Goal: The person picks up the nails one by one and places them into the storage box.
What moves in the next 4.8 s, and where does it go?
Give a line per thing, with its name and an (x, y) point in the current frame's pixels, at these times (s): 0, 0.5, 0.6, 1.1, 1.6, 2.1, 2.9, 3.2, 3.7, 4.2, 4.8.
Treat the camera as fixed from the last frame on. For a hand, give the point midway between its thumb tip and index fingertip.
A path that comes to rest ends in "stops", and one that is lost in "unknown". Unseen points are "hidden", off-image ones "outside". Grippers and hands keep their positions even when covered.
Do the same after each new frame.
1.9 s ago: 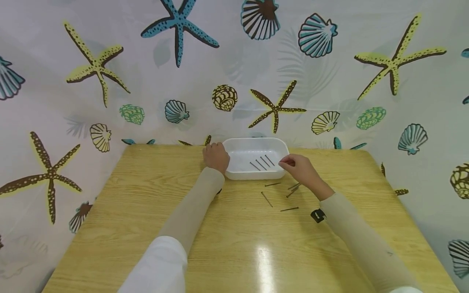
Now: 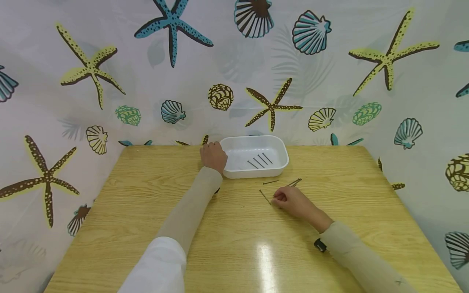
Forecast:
dark metal nail: (265, 197) (264, 196) (264, 196) (262, 196) (261, 198) (258, 200) (260, 200) (259, 200) (259, 199) (260, 194) (262, 179)
right hand: (272, 197) (267, 198) (266, 198) (265, 197) (262, 198) (262, 200) (262, 199) (262, 199) (262, 198) (264, 193) (265, 179)

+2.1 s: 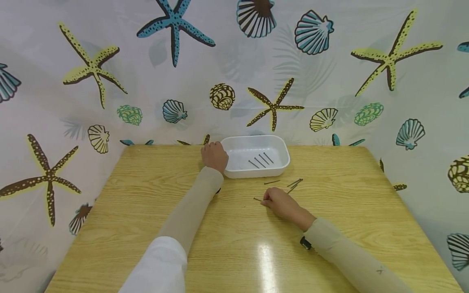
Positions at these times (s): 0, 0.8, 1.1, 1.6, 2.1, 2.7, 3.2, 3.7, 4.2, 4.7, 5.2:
dark metal nail: (259, 200) (261, 200) (260, 200) (260, 199) (261, 195) (264, 179) (262, 166) (260, 159) (259, 159) (259, 159) (255, 162)
right hand: (263, 200) (263, 199) (263, 199) (263, 198) (265, 193) (266, 179) (265, 167) (263, 160) stops

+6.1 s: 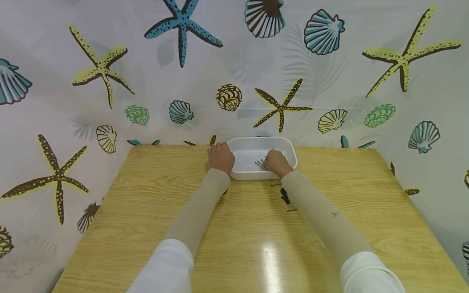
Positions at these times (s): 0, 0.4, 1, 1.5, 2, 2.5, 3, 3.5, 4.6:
right hand: (266, 164) (268, 160) (278, 160) (282, 168) (284, 179) (283, 184) (280, 184) (278, 183) (278, 188)

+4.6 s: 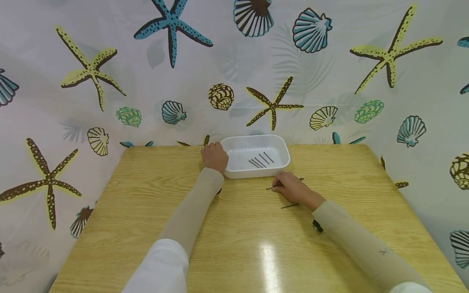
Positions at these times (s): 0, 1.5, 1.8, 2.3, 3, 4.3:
dark metal nail: (273, 188) (272, 188) (272, 188) (273, 188) (269, 185) (264, 158)
right hand: (272, 186) (271, 186) (272, 187) (274, 187) (269, 183) (265, 158)

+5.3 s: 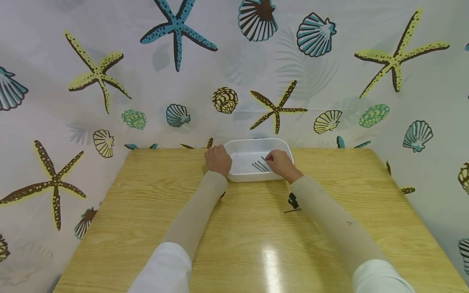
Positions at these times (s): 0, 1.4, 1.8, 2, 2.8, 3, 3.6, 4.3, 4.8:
right hand: (266, 160) (267, 161) (267, 161) (267, 161) (269, 160) (270, 161) (278, 165) (292, 181) (298, 187)

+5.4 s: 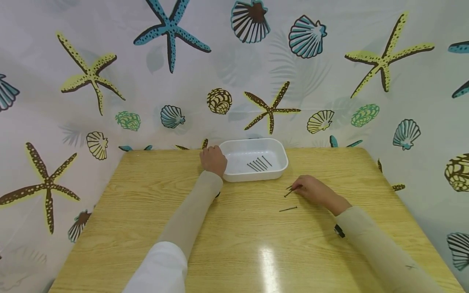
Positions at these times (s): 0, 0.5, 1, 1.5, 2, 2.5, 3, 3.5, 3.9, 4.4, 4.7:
dark metal nail: (290, 192) (290, 194) (288, 195) (288, 197) (288, 196) (289, 194) (288, 188) (283, 180) (273, 167) (260, 159) (256, 158)
right hand: (292, 188) (290, 191) (290, 193) (290, 195) (290, 193) (290, 192) (290, 188) (283, 180) (275, 169) (262, 161) (259, 161)

